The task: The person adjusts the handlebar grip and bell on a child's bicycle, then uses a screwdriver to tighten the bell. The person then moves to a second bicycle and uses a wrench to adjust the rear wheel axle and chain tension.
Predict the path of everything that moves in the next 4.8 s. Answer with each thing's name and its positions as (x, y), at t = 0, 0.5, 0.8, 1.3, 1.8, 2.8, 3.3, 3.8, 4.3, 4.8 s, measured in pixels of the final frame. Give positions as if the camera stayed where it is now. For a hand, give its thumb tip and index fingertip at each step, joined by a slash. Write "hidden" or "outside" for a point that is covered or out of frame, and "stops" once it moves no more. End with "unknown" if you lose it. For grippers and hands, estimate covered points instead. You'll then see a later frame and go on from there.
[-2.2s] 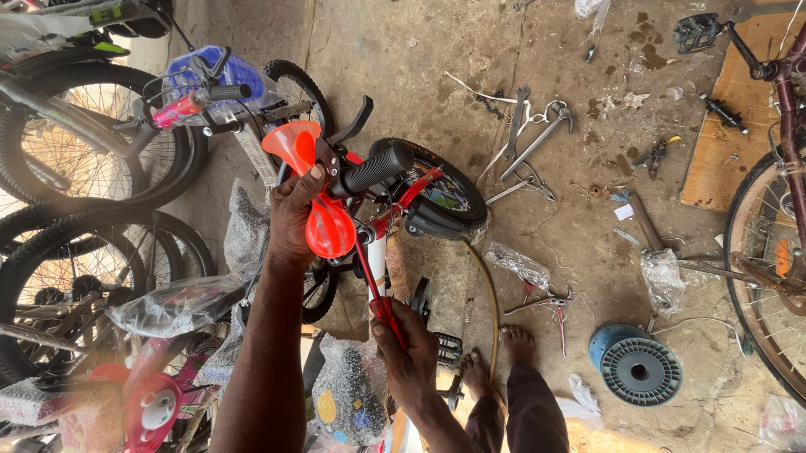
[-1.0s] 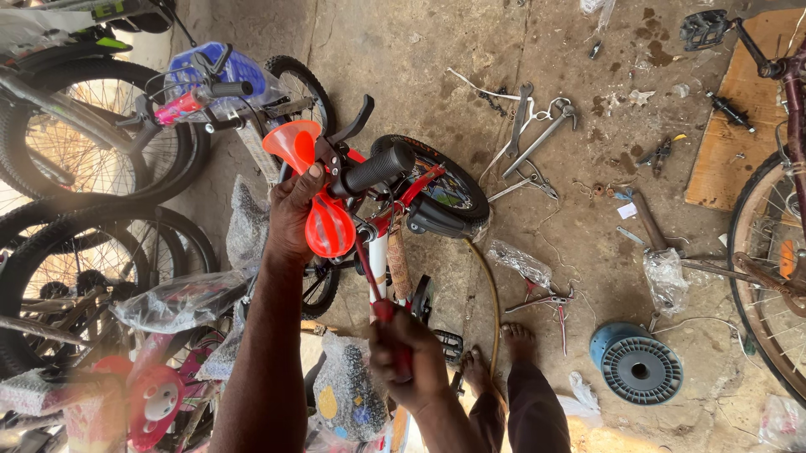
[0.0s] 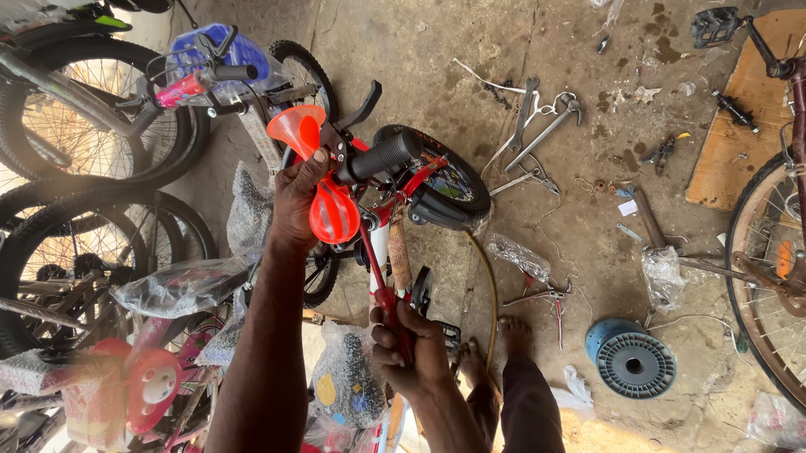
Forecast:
left hand: (318, 154)/(341, 167) (319, 151)/(337, 161) (321, 149)/(341, 162) (321, 149)/(340, 160) (321, 149)/(340, 161) (318, 157)/(335, 169) (305, 154)/(327, 166) (306, 157)/(327, 166) (306, 159)/(322, 167) (306, 158)/(320, 171)
right hand: (399, 304)/(382, 297) (394, 301)/(383, 295) (386, 312)/(379, 291) (380, 309)/(372, 293) (372, 316)/(374, 294) (364, 321)/(376, 297) (392, 307)/(367, 298) (378, 307)/(375, 289) (378, 321)/(382, 293) (381, 326)/(393, 295)

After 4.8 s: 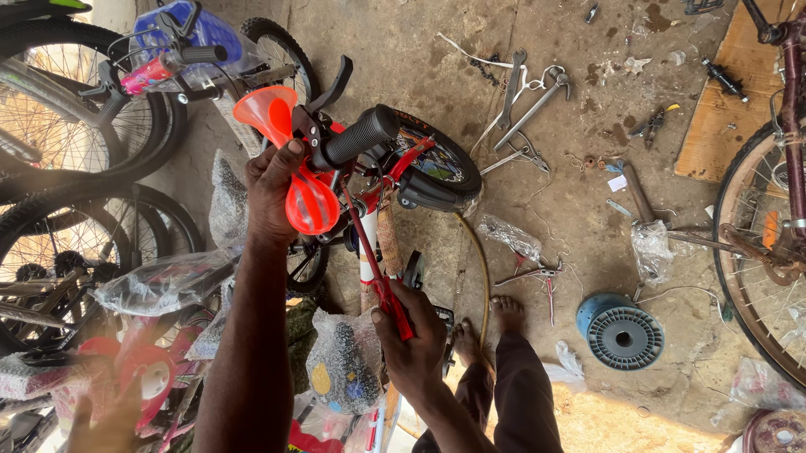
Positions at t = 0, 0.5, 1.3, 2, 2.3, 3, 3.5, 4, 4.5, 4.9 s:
red-handled screwdriver: (377, 274) (375, 280) (372, 279) (365, 284) (369, 283) (364, 290) (466, 335) (475, 336) (259, 168) (285, 204)
orange bulb horn: (295, 159) (291, 161) (288, 161) (284, 163) (288, 160) (289, 167) (310, 141) (327, 144) stops
red and white child's bicycle: (368, 230) (368, 230) (368, 230) (368, 230) (368, 230) (368, 230) (346, 272) (318, 294) (300, 326) (315, 326)
left hand: (291, 143)/(307, 156) (289, 145)/(308, 155) (286, 141)/(318, 151) (280, 146)/(309, 158) (284, 145)/(308, 161) (277, 157)/(306, 168) (330, 215)/(290, 204) (315, 287)/(293, 283) outside outside
right hand: (375, 313)/(387, 282) (372, 312)/(383, 283) (373, 311)/(382, 285) (364, 319)/(373, 289) (386, 301)/(379, 288) (359, 328)/(374, 289) (462, 375)/(469, 349) (490, 392)/(489, 347) (302, 208)/(304, 186) (317, 229)/(299, 205)

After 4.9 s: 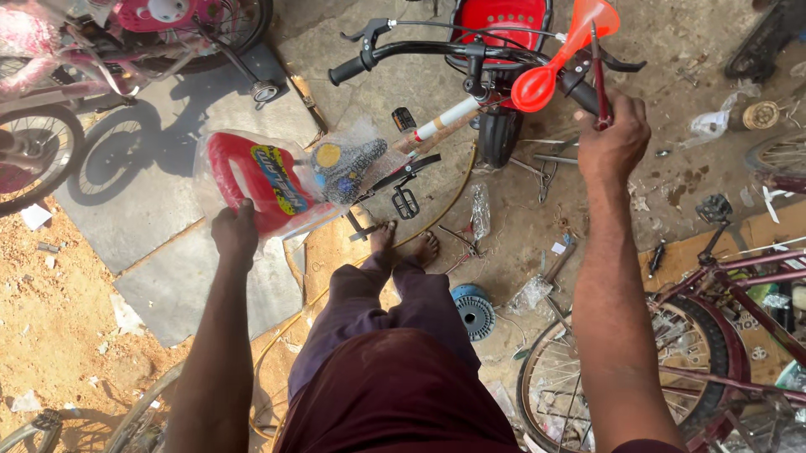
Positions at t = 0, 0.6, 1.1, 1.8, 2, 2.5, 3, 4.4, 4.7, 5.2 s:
red-handled screwdriver: (598, 78) (613, 373) (562, 446) (553, 424) (588, 391) (544, 301) (522, 258) (525, 264) (525, 262) (526, 255)
red and white child's bicycle: (426, 136) (488, 138) (512, 134) (494, 150) stops
blue plastic spool: (471, 312) (471, 312) (471, 312) (471, 312) (471, 312) (471, 312) (471, 312) (471, 312) (471, 312) (543, 297)
crumpled clear plastic bag: (529, 296) (529, 296) (529, 296) (529, 296) (529, 296) (529, 296) (588, 316) (556, 341) stops
left hand: (246, 202)/(247, 217) (321, 172)/(284, 145) (368, 169)/(355, 149) (466, 288)/(468, 268) (539, 353)/(534, 336) (552, 298)/(546, 305) (525, 267)/(519, 271) (534, 267)/(527, 272) (533, 266)/(527, 271) (533, 255)/(530, 261)
right hand: (579, 115)/(604, 92) (571, 376)/(581, 380) (533, 452)/(538, 450) (524, 435)/(535, 433) (560, 402)/(576, 399) (543, 323)/(548, 319) (572, 307)/(572, 309) (577, 279)/(572, 283) (623, 318)/(616, 316) (552, 281)/(560, 270)

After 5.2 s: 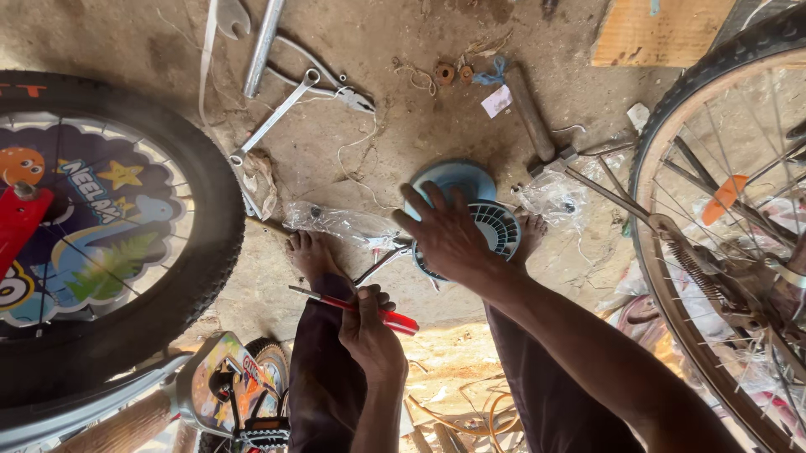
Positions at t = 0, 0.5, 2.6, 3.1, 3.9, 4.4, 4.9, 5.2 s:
red-handled screwdriver: (358, 308) (356, 306) (362, 286) (387, 268) (386, 311) outside hidden hidden
blue plastic spool: (463, 224) (491, 109) (491, 109) (491, 109) (584, 201) outside hidden hidden
steel claw hammer: (264, 45) (264, 45) (264, 45) (373, 9) outside stops
left hand: (362, 289)/(377, 285) (357, 286)/(372, 282) (369, 268)/(383, 266) (395, 257)/(392, 248) (412, 309)/(409, 301) outside unknown
right hand: (432, 229)/(412, 208) (467, 194)/(468, 181) (406, 4)/outside (370, 12)/(363, 2) (571, 224)/(559, 223) outside unknown

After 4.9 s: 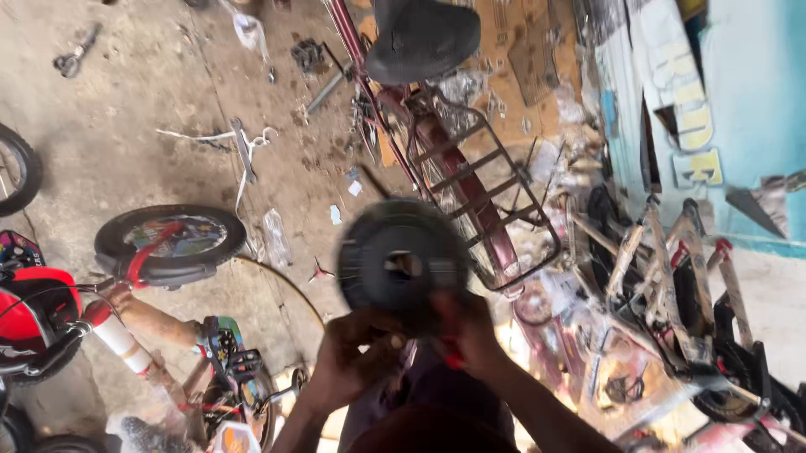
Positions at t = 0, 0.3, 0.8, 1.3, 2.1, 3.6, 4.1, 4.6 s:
red-handled screwdriver: (451, 342) (700, 293) (687, 214) (664, 178) (453, 143) (441, 267) (428, 215) (414, 230)
blue plastic spool: (403, 262) (646, 211) (659, 164) (634, 132) (441, 94) (475, 254) (475, 254) (491, 259)
maroon adult bicycle: (435, 138) (435, 138) (454, 128) (361, 176) (354, 206) (303, 284) stops
left hand: (395, 340)/(395, 343) (527, 281)/(522, 265) (543, 240)/(539, 237) (425, 309)/(406, 321) (413, 334)/(387, 354) (363, 280)/(356, 285) (424, 237)/(419, 238) (513, 264)/(511, 265)
right hand: (458, 303)/(446, 314) (668, 268)/(646, 271) (678, 202)/(662, 210) (646, 168)/(641, 173) (454, 128)/(456, 141) (437, 267)/(447, 257) (420, 239)/(416, 245) (479, 219)/(478, 217)

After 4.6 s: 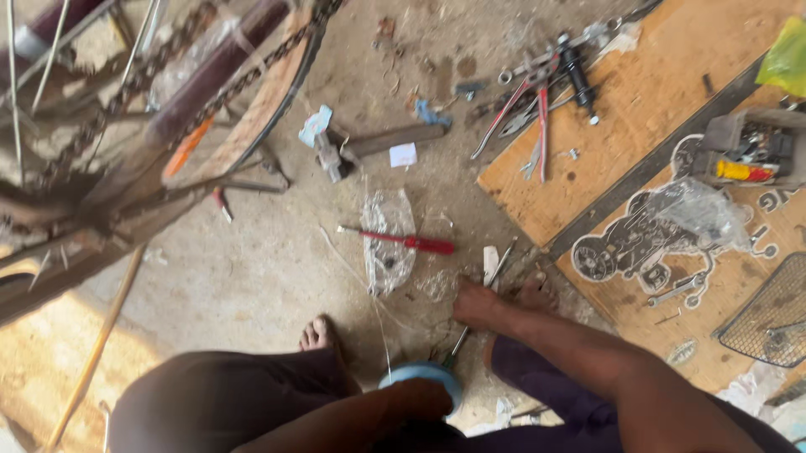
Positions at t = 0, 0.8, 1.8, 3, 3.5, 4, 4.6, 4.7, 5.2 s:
blue plastic spool: (421, 384) (407, 367) stops
red-handled cutting pliers: (523, 113) hidden (497, 144) (473, 153) stops
green-handled screwdriver: (479, 308) (500, 258) stops
left hand: (432, 422)/(429, 415) (447, 297)/(447, 279) (183, 209)/(166, 199) (307, 205)/(294, 181) (252, 224)/(232, 188) (253, 206)/(223, 175) (261, 112)/(245, 80) (271, 119)/(244, 83) (334, 206)/(322, 190)
right hand: (472, 317)/(473, 314) (421, 161)/(406, 124) (492, 151)/(492, 137) (505, 156)/(512, 154) (429, 185)/(427, 177) (472, 157)/(474, 149) (495, 92)/(494, 80) (496, 81)/(493, 76) (485, 66)/(488, 62)

